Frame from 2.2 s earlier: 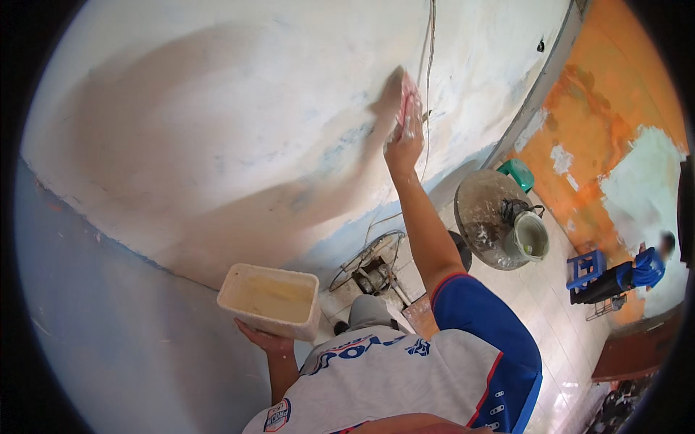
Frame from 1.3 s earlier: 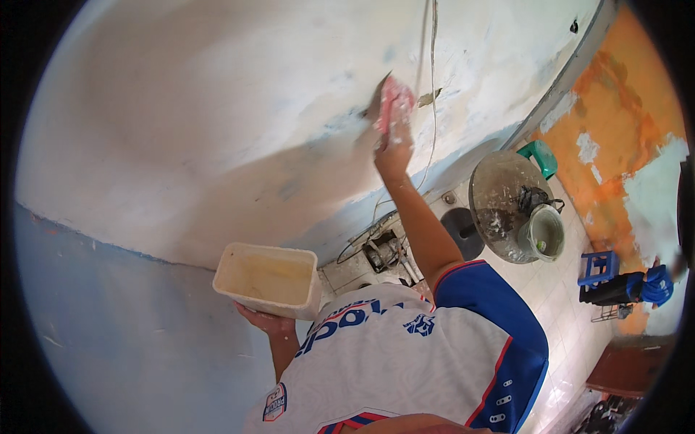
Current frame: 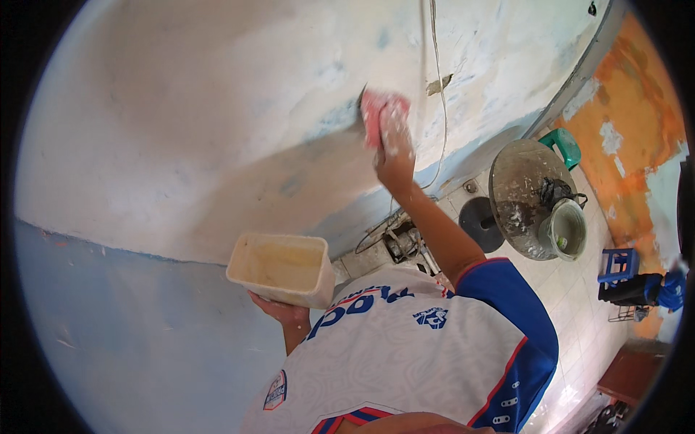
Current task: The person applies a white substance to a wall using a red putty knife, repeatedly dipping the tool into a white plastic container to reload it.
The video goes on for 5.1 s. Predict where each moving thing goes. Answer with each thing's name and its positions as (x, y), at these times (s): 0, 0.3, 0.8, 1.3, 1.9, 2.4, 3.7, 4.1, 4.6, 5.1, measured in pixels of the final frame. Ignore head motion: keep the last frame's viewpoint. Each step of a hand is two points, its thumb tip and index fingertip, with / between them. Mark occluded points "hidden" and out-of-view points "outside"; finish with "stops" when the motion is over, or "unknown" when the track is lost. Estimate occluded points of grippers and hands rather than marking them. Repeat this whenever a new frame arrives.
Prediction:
red putty knife: (382, 115) (407, 122) (413, 113) (369, 119) (379, 115) (359, 126) (308, 217) (338, 166) (353, 160) (341, 170)
white plastic container: (281, 268) (270, 274) (269, 284) (264, 290) (271, 289) (274, 292) (270, 294) stops
left hand: (248, 290)/(259, 262) (240, 299)/(248, 271) (237, 309)/(246, 282) (233, 311)/(243, 286) (239, 310)/(250, 286) (242, 310)/(253, 287) (239, 312)/(249, 290) stops
right hand: (384, 141)/(385, 113) (395, 145)/(406, 116) (408, 139)/(416, 111) (366, 147)/(371, 119) (368, 149)/(375, 122) (350, 157)/(357, 131) (320, 228)/(312, 206) (339, 191)/(334, 167) (346, 191)/(351, 165) (341, 200)/(338, 175)

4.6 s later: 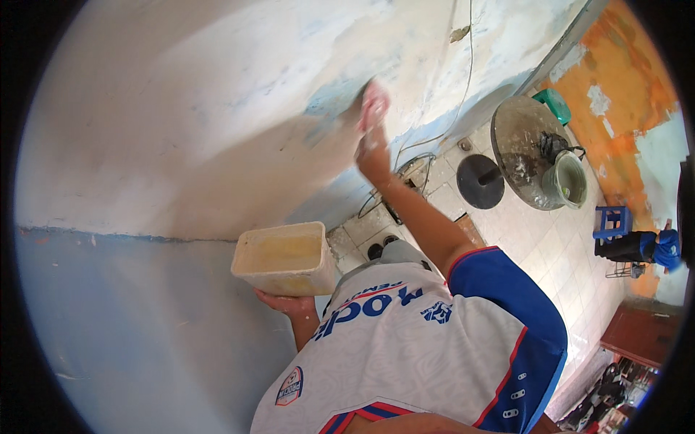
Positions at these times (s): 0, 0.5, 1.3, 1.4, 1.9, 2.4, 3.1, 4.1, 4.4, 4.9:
red putty knife: (374, 106) (363, 115) (390, 85) (378, 83) (341, 99) (357, 151) (393, 141) (477, 179) (482, 178) (449, 209)
white plastic container: (283, 259) (285, 260) (280, 265) (279, 264) (282, 266) (278, 266) (304, 234) (415, 186) (422, 185) (400, 208)
left hand: (254, 287)/(261, 260) (254, 290)/(261, 263) (251, 295)/(257, 266) (251, 294)/(256, 265) (252, 295)/(258, 265) (250, 293)/(256, 263) (255, 274)/(260, 235) (358, 256)/(343, 189) (375, 247)/(354, 185) (345, 276)/(335, 214)
right hand: (367, 139)/(373, 112) (364, 148)/(362, 120) (375, 122)/(385, 89) (367, 121)/(374, 91) (333, 135)/(334, 106) (357, 174)/(354, 149) (418, 161)/(410, 138) (498, 160)/(476, 147) (497, 156)/(474, 143) (468, 191)/(446, 186)

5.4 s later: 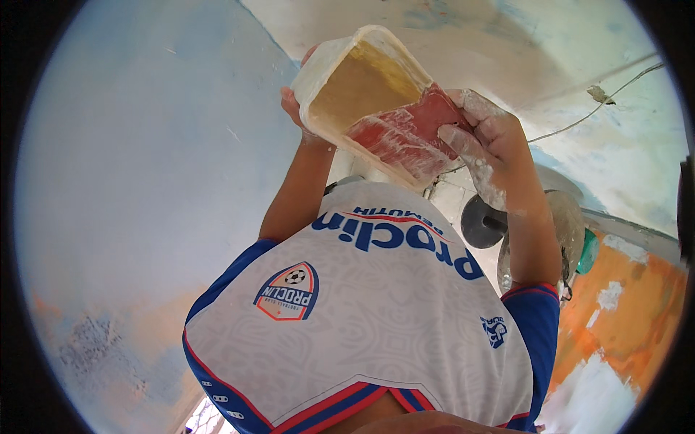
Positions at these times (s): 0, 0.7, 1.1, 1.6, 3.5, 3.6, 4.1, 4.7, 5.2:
red putty knife: (410, 133) (389, 122) (422, 104) (495, 84) (425, 59) (540, 76) (519, 46) (510, 69) (467, 53)
white plastic container: (372, 105) (352, 128) (356, 124) (361, 119) (296, 138) (296, 139) (290, 130) (294, 140) (295, 135)
left hand: (275, 88)/(322, 50) (297, 92)/(333, 89) (303, 94)/(329, 92) (306, 87)/(340, 87) (245, 126)/(272, 113) (245, 128)/(273, 116) (243, 123)/(270, 109) (246, 133)/(272, 119) (249, 131)/(273, 115)
right hand: (441, 132)/(426, 100) (408, 108)/(402, 93) (447, 100)/(438, 80) (504, 94)/(514, 82) (423, 67)/(449, 49) (482, 61)/(522, 56) (474, 41)/(512, 29) (470, 60)/(503, 61) (430, 59)/(457, 44)

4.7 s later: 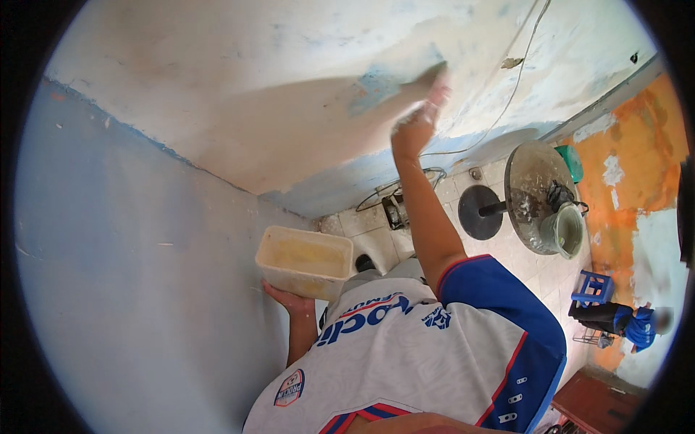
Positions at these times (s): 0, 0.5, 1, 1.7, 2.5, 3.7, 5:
red putty knife: (438, 95) (402, 107) (319, 135) (320, 154) (359, 159) (444, 239) (509, 242)
white plastic container: (305, 263) (304, 258) (310, 258) (302, 266) (312, 267) (361, 196) (449, 233)
left hand: (262, 281)/(274, 256) (263, 277)/(274, 252) (267, 279)/(279, 254) (264, 291)/(272, 265) (270, 286)/(280, 261) (291, 252)/(304, 198) (387, 275)/(388, 219)
right hand: (405, 110)/(429, 93) (378, 130)/(391, 105) (316, 164)/(316, 136) (323, 180)/(316, 157) (357, 172)/(360, 150) (478, 236)/(467, 231) (524, 232)/(511, 225)

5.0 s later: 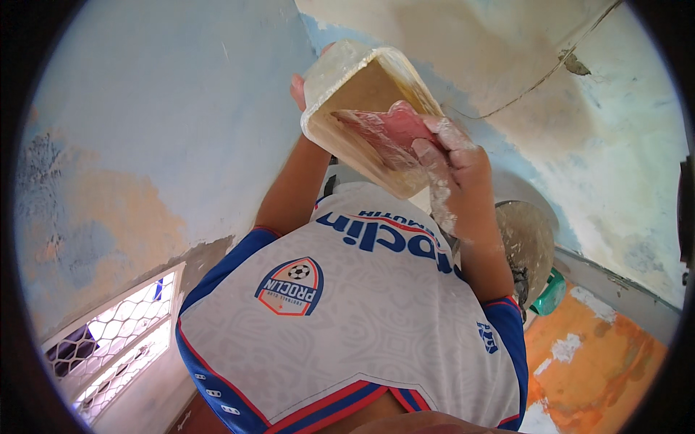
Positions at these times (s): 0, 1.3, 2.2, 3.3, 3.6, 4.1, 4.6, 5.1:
red putty knife: (389, 133) (381, 133) (373, 166) (487, 137) (558, 137) (605, 134) (634, 138) (649, 115)
white plastic container: (371, 117) (348, 114) (335, 133) (332, 94) (346, 91) (361, 107) (367, 109) (350, 74)
left hand: (285, 76)/(334, 52) (306, 65)/(345, 74) (308, 84)/(338, 99) (301, 76)/(336, 73) (312, 77)/(348, 71) (323, 95)/(357, 87) (328, 96)/(363, 89) (310, 60)/(345, 54)
right hand: (416, 145)/(409, 123) (399, 128)/(401, 114) (392, 172)/(400, 153) (503, 166)/(500, 136) (572, 169)/(568, 138) (614, 153)/(614, 138) (635, 149)/(637, 137) (632, 114)/(656, 116)

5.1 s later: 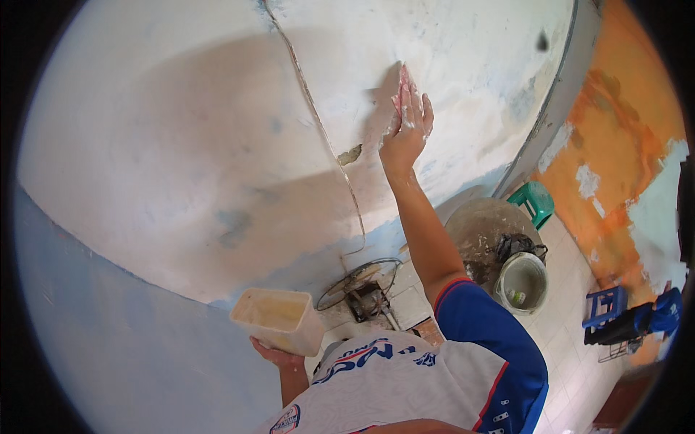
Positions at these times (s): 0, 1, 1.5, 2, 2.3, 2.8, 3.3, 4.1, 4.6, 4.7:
red putty knife: (402, 92) (403, 89) (407, 89) (408, 88) (408, 88) (406, 87) (402, 92) (396, 101) (433, 76) (398, 84)
white plastic container: (277, 320) (255, 315) (258, 316) (274, 312) (283, 313) (284, 310) (296, 300) (292, 308) (298, 313) (303, 309)
left hand: (250, 338)/(260, 312) (228, 328)/(242, 310) (232, 331)/(244, 313) (248, 324)/(258, 310) (256, 329)/(269, 312) (258, 328)/(268, 308) (267, 318)/(279, 296) (266, 331)/(275, 307) (272, 333)/(279, 311) (275, 328)/(284, 307)
right hand: (397, 112)/(403, 85) (401, 107)/(406, 75) (404, 104)/(404, 76) (407, 106)/(404, 72) (412, 105)/(401, 75) (404, 106)/(398, 73) (392, 109)/(398, 79) (396, 119)/(398, 89) (416, 96)/(421, 71) (398, 103)/(402, 78)

